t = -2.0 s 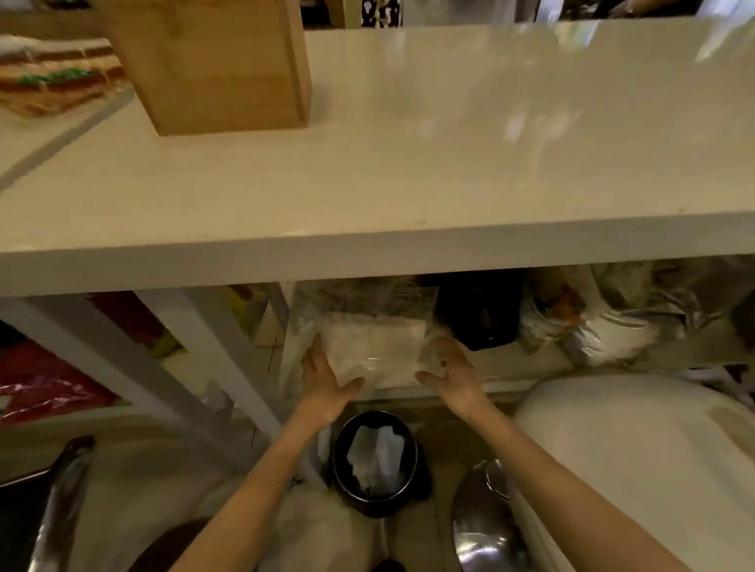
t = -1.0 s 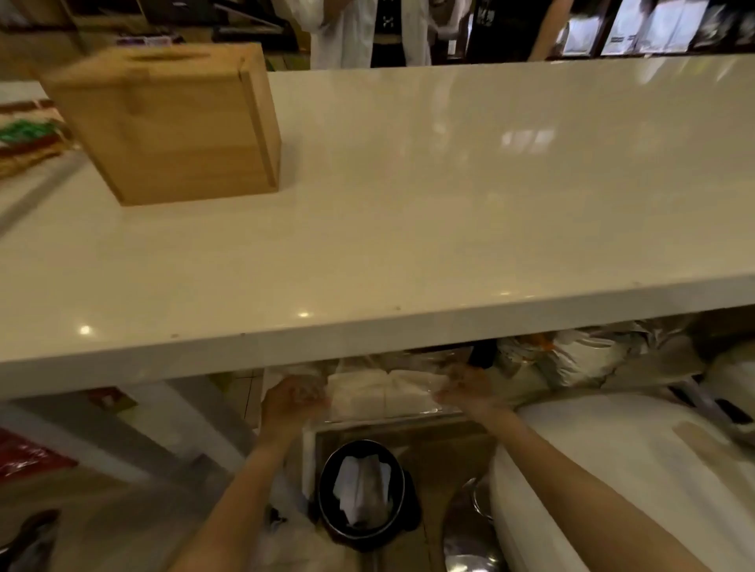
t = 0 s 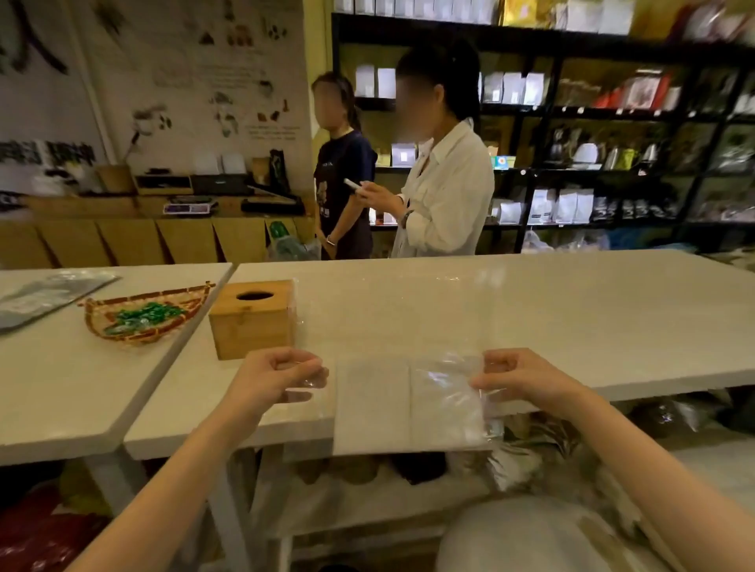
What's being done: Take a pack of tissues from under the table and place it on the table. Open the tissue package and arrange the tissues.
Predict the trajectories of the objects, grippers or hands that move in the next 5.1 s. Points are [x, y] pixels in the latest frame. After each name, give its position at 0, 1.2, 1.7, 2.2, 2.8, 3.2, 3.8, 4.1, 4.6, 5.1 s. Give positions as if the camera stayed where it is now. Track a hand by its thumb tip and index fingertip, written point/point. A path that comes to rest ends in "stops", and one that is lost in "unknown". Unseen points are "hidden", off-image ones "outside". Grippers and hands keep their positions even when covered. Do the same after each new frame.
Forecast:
clear plastic wrapper: [399, 372] [375, 330] [394, 342] [392, 337] [373, 330] [365, 335] [370, 313] [362, 328] [392, 351] [379, 337]
stack of white tissues: [373, 405] [364, 345] [369, 353] [370, 346] [367, 343] [366, 340] [364, 327] [367, 338] [364, 329] [358, 306]
stack of white tissues: [448, 403] [418, 344] [425, 349] [421, 345] [424, 342] [416, 341] [425, 330] [405, 323] [407, 326] [399, 303]
left hand: [321, 356]/[323, 358] [368, 317]/[364, 294] [411, 294]/[413, 309] [401, 289]/[411, 311] [375, 300]/[378, 295] [338, 283]/[345, 300] [323, 266]/[355, 294] [382, 322]/[372, 325] [394, 346]/[376, 320] [378, 314]/[367, 299]
right hand: [468, 386]/[464, 366] [430, 322]/[437, 327] [438, 321]/[439, 321] [438, 303]/[438, 302] [377, 298]/[376, 278] [347, 311]/[352, 311] [361, 291]/[355, 290] [384, 340]/[365, 340] [412, 345]/[405, 327] [395, 322]/[397, 306]

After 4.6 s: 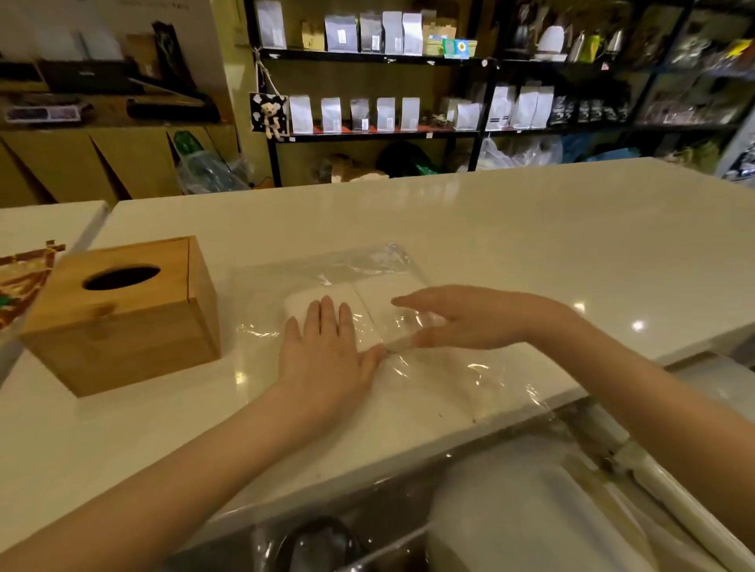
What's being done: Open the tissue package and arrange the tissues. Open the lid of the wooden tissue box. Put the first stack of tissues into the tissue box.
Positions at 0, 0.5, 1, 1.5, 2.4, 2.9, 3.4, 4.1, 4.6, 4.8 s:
clear plastic wrapper: [383, 366] [353, 326] [322, 305] [322, 305] [322, 305] [322, 305] [328, 314] [355, 308] [363, 300] [362, 301]
stack of white tissues: [328, 316] [313, 271] stops
stack of white tissues: [395, 304] [374, 262] [370, 259] [365, 257] [365, 257] [365, 257] [365, 260] [362, 254] [372, 253] [372, 253]
wooden tissue box lid with oval hole: [119, 280] [119, 280] [119, 280] [120, 279] [114, 218] [119, 216] stops
left hand: [377, 337]/[343, 294] [344, 281]/[324, 255] [327, 243]/[319, 202] [94, 327]/[98, 245] [68, 212]/[74, 227] [69, 216]/[56, 221] [286, 283]/[302, 278] [406, 340]/[415, 317] [402, 309]/[422, 284] [387, 285]/[399, 259]
right hand: [408, 340]/[390, 303] [372, 292]/[369, 264] [327, 250]/[326, 220] [148, 312]/[150, 241] [130, 160]/[136, 209] [134, 187]/[137, 196] [303, 263]/[338, 239] [348, 255]/[344, 226] [434, 332]/[405, 320] [379, 327]/[361, 287]

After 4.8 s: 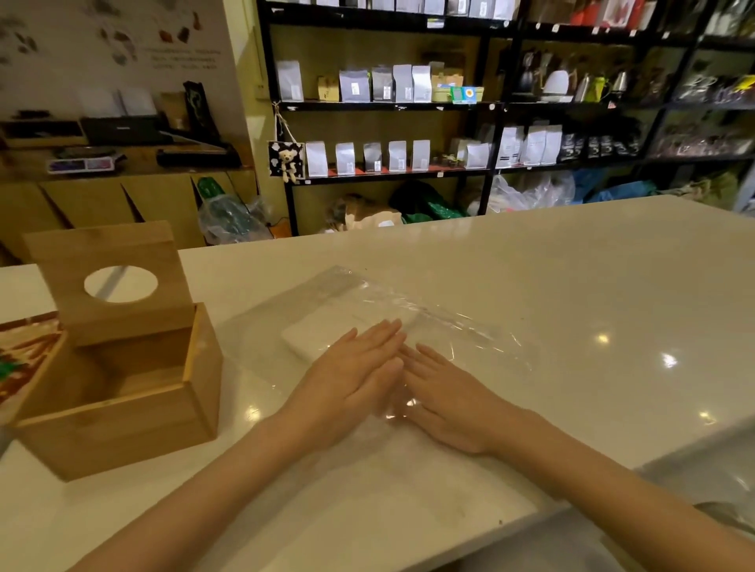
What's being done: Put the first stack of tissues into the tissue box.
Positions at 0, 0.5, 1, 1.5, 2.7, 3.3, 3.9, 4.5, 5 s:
clear plastic wrapper: [372, 372] [372, 374] [359, 373] [368, 379] [340, 368] stops
stack of white tissues: [324, 333] [343, 342] [408, 393] [488, 454] [218, 330] [139, 345] [119, 334] [158, 349] [169, 361]
left hand: [398, 361]/[411, 325] [287, 294]/[305, 313] [301, 312]/[297, 315] [313, 323]/[313, 309] [125, 301]/[230, 342] [84, 336]/[104, 334] [58, 296]/[53, 295] [95, 319]/[97, 326] [116, 340]/[109, 345]
right hand: [391, 398]/[372, 352] [359, 394]/[347, 343] [438, 454]/[408, 390] [538, 529]/[493, 459] [244, 358]/[195, 328] [210, 336]/[178, 359] [149, 295]/[158, 302] [187, 303]/[196, 294] [190, 315]/[184, 310]

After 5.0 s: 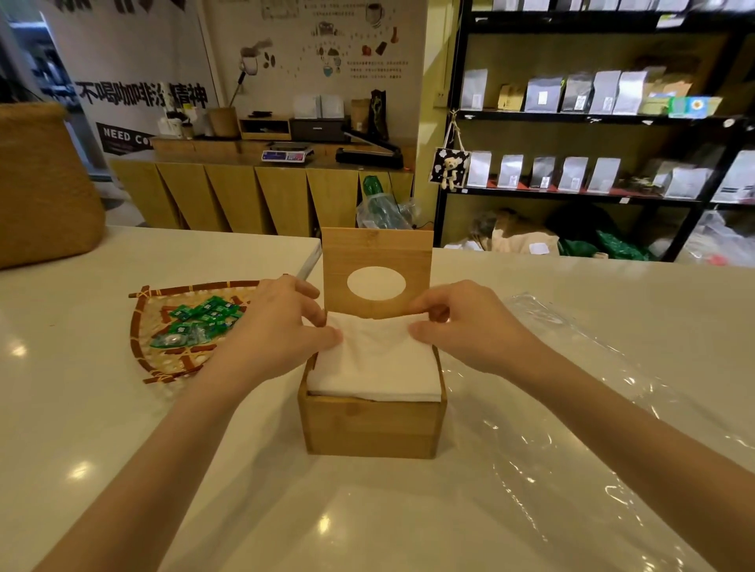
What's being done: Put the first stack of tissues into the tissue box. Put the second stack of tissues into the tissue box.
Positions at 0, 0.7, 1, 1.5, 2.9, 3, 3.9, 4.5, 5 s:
clear plastic wrapper: [584, 430] [584, 430] [584, 430] [584, 430] [545, 425] [539, 419] [558, 438] [542, 443] [532, 426]
stack of white tissues: [375, 357] [375, 372] [375, 375] [374, 378] [384, 374] stops
stack of white tissues: [588, 368] [588, 368] [588, 368] [588, 368] [588, 368] [588, 368] [607, 375] [684, 458] outside
left hand: [343, 327]/[335, 328] [341, 343]/[331, 344] [341, 359]/[341, 340] [311, 371]/[332, 339] outside outside [576, 324]/[562, 313] [551, 343]/[548, 325] [576, 362]/[538, 327]
right hand: [407, 321]/[399, 313] [404, 328]/[403, 335] [397, 332]/[394, 328] [418, 372]/[403, 360] outside outside [600, 409]/[597, 358] [729, 538]/[675, 445] outside

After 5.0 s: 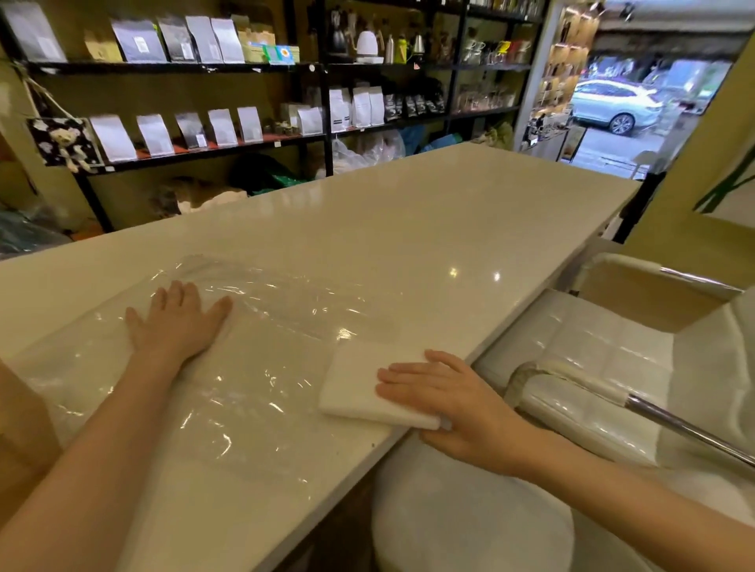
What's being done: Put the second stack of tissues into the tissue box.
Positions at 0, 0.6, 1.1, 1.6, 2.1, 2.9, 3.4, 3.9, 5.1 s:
stack of white tissues: [377, 383] [375, 253] [1, 278] outside outside outside outside outside outside
left hand: [225, 298]/[189, 284] [288, 258]/[304, 295] outside/[9, 243] outside outside outside outside outside outside
right hand: [416, 427]/[374, 381] [408, 250]/[404, 243] [49, 297]/outside outside outside outside outside outside outside

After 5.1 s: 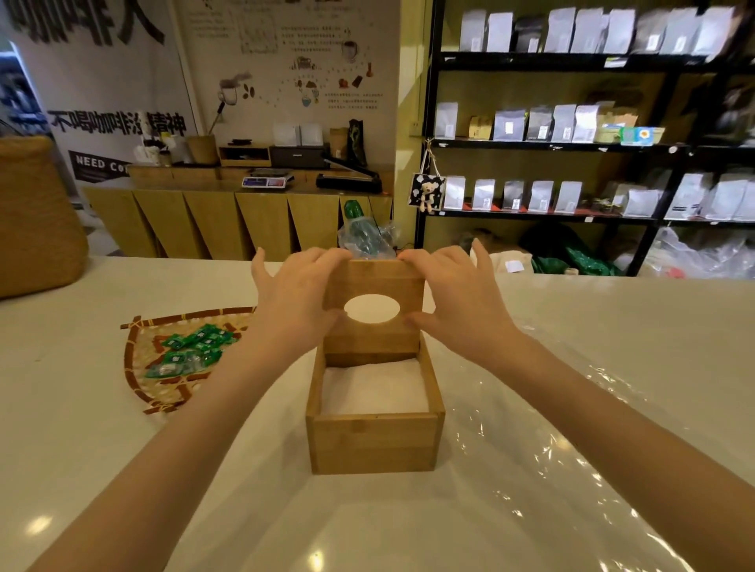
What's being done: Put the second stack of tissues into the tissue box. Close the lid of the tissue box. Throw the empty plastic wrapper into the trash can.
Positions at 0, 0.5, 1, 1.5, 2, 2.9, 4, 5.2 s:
clear plastic wrapper: [554, 436] [554, 436] [554, 436] [554, 436] [561, 467] [618, 440] [580, 407] [513, 322]
wooden tissue box lid with oval hole: [372, 308] [376, 370] stops
left hand: [347, 302]/[352, 246] [359, 420]/[370, 369] [354, 417]/[366, 376] [560, 488]/[546, 451] [528, 474]/[483, 432] [544, 356]/[531, 315] [518, 288]/[523, 279] [454, 233]/[456, 206]
right hand: [404, 309]/[396, 255] [416, 421]/[399, 383] [410, 416]/[397, 392] [607, 390]/[617, 373] [617, 409]/[630, 375] [725, 356]/[710, 344] [623, 340]/[604, 310] [592, 249]/[568, 241]

